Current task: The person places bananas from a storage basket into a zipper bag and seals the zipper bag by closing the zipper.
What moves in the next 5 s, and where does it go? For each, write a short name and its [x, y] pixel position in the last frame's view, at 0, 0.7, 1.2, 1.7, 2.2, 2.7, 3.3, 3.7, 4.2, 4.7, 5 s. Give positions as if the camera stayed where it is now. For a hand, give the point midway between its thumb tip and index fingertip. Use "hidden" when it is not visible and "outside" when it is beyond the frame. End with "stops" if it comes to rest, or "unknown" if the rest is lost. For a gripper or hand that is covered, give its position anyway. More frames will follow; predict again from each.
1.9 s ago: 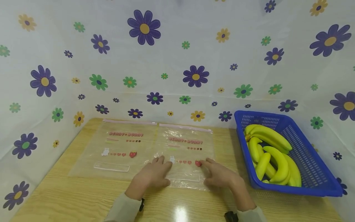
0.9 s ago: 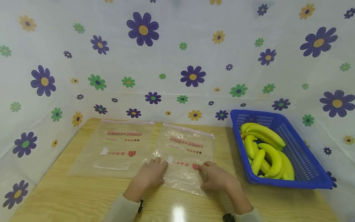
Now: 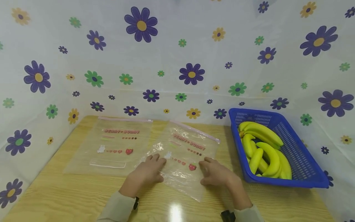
left hand: [160, 168] [163, 168] [164, 169] [161, 168] [164, 174] [162, 171] [168, 177] [167, 177] [167, 175] [169, 174] [171, 177]

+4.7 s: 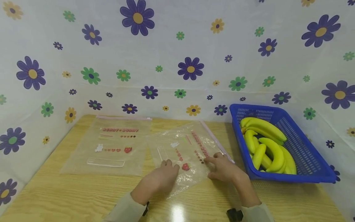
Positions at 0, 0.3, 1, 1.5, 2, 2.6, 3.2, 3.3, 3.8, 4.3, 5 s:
clear zipper bag with pink print: [187, 153] [188, 152] [187, 152] [187, 151] [186, 150] [185, 148] [182, 147] [182, 147] [181, 148] [180, 147] [177, 148]
left hand: [169, 173] [171, 175] [168, 173] [169, 173] [167, 170] [163, 165] [159, 163] [158, 163] [157, 163] [156, 162] [152, 164]

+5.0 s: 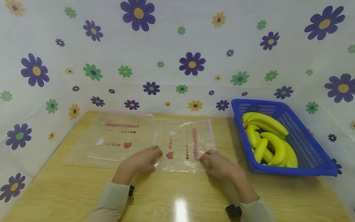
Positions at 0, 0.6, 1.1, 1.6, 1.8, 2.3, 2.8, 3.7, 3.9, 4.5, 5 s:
left hand: [155, 159] [154, 160] [154, 158] [157, 156] [167, 152] [199, 144] [205, 151] [205, 153] [202, 152] [200, 156] [204, 155]
right hand: [196, 162] [196, 162] [197, 162] [207, 154] [214, 157] [218, 156] [219, 151] [221, 154] [216, 151] [203, 143] [205, 148]

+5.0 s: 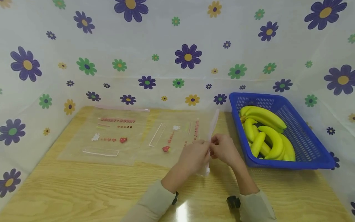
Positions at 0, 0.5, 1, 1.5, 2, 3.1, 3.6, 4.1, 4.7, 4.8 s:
clear zipper bag with pink print: [179, 139] [179, 136] [183, 134] [178, 133] [176, 132] [159, 142] [157, 144] [163, 135] [160, 132] [163, 127]
left hand: [200, 150] [205, 148] [205, 148] [202, 145] [196, 140] [183, 136] [179, 141] [177, 128] [170, 120] [174, 122]
right hand: [202, 143] [199, 140] [201, 139] [198, 135] [200, 136] [187, 144] [185, 145] [189, 139] [193, 138] [194, 137]

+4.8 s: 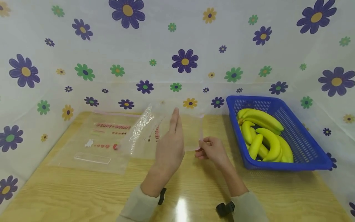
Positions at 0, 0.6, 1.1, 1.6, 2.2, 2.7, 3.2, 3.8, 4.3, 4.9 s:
clear zipper bag with pink print: [161, 131] [161, 140] [158, 140] [158, 140] [159, 140] [159, 139] [157, 138] stops
left hand: [172, 126] [168, 126] [168, 128] [161, 121] [150, 118] [165, 122] [160, 121] stops
right hand: [192, 140] [190, 141] [189, 140] [188, 141] [190, 140] [190, 136] [189, 136] [190, 137] [202, 132] [257, 130]

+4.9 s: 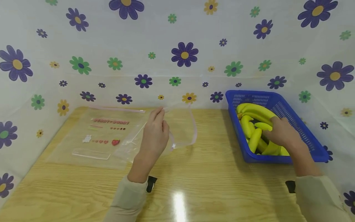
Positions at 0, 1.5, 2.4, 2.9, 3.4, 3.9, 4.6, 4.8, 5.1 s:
yellow banana bunch: [274, 141] [276, 138] [256, 123] [242, 113] [212, 120] [200, 133] [198, 133] [197, 134] [195, 134]
right hand: [257, 125] [270, 125] unknown

